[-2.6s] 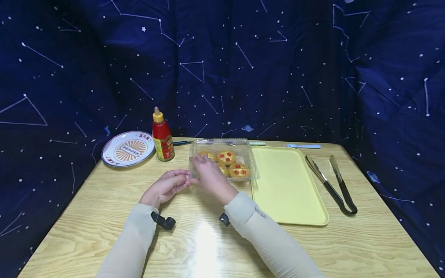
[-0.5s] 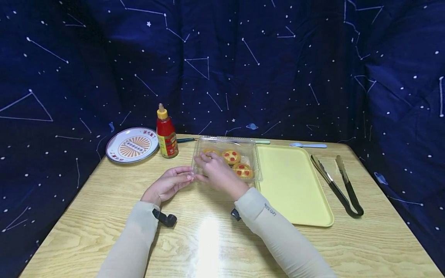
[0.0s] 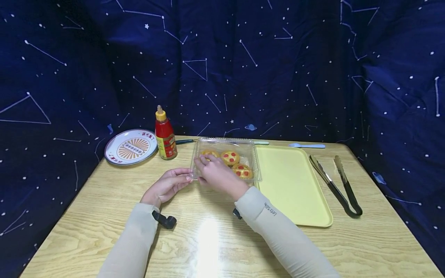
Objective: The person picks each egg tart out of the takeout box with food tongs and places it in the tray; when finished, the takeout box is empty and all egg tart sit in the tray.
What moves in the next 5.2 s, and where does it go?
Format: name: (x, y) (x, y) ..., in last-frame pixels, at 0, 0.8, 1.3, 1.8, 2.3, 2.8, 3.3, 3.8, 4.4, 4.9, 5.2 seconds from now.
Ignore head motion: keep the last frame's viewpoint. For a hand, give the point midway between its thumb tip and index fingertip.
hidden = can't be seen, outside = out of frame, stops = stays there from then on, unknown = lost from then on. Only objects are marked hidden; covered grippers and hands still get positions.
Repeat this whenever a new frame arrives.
right hand: (201, 168) (202, 171) (203, 171) (202, 168) (201, 171) (205, 168) (212, 165) (224, 165) (240, 164) (246, 163) (250, 158)

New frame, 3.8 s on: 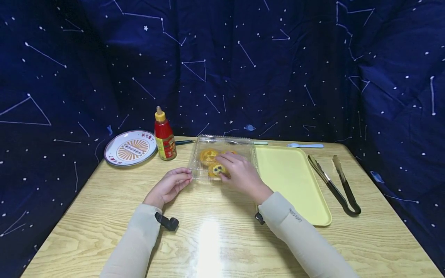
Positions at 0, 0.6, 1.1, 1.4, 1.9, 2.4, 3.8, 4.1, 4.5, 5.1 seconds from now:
clear plastic takeout box: (223, 159) (222, 158) (222, 158) (222, 157) (223, 157) (225, 153) (226, 146) stops
right hand: (223, 165) (239, 164) (245, 163) (249, 158) (251, 147) (255, 127) (259, 127) (259, 131) (264, 130) (287, 137)

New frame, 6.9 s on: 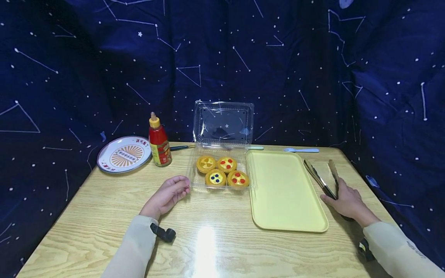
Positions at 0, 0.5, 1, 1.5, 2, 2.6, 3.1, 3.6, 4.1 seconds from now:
black-handled metal tongs: (331, 186) (333, 181) (327, 166) (306, 162) (289, 160) (259, 159) (236, 159) (222, 164) (220, 165)
right hand: (334, 185) (342, 183) (334, 169) (320, 166) (302, 167) (273, 166) (251, 166) (241, 170) (235, 169)

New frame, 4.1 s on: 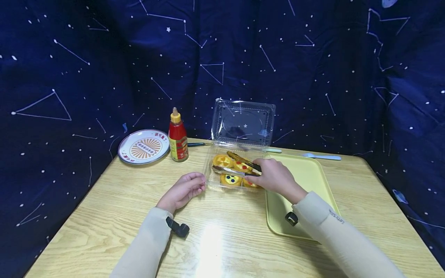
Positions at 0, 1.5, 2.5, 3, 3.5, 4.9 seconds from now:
black-handled metal tongs: (243, 167) (266, 161) (308, 164) (308, 169) (300, 171) (287, 164)
egg tart with yellow fruit: (223, 163) (244, 151) (286, 151) (289, 161) (283, 163) (282, 163)
right hand: (253, 170) (275, 169) (318, 170) (318, 176) (311, 178) (300, 172)

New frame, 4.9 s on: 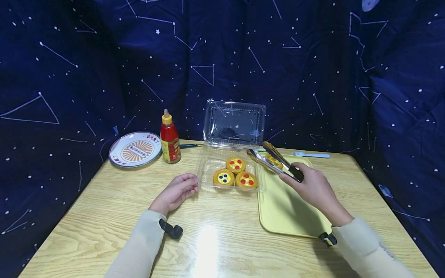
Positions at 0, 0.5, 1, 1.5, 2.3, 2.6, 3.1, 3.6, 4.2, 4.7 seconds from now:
black-handled metal tongs: (277, 163) (262, 166) (257, 166) (254, 168) (251, 171) (250, 171) (252, 167) (262, 165) (283, 167) (305, 171)
egg tart with red berries: (236, 165) (236, 165) (236, 165) (236, 165) (234, 167) (234, 166) (234, 161) (241, 155) (262, 152) (283, 155)
right hand: (290, 170) (274, 172) (268, 174) (266, 177) (264, 179) (263, 179) (265, 176) (273, 173) (294, 175) (317, 177)

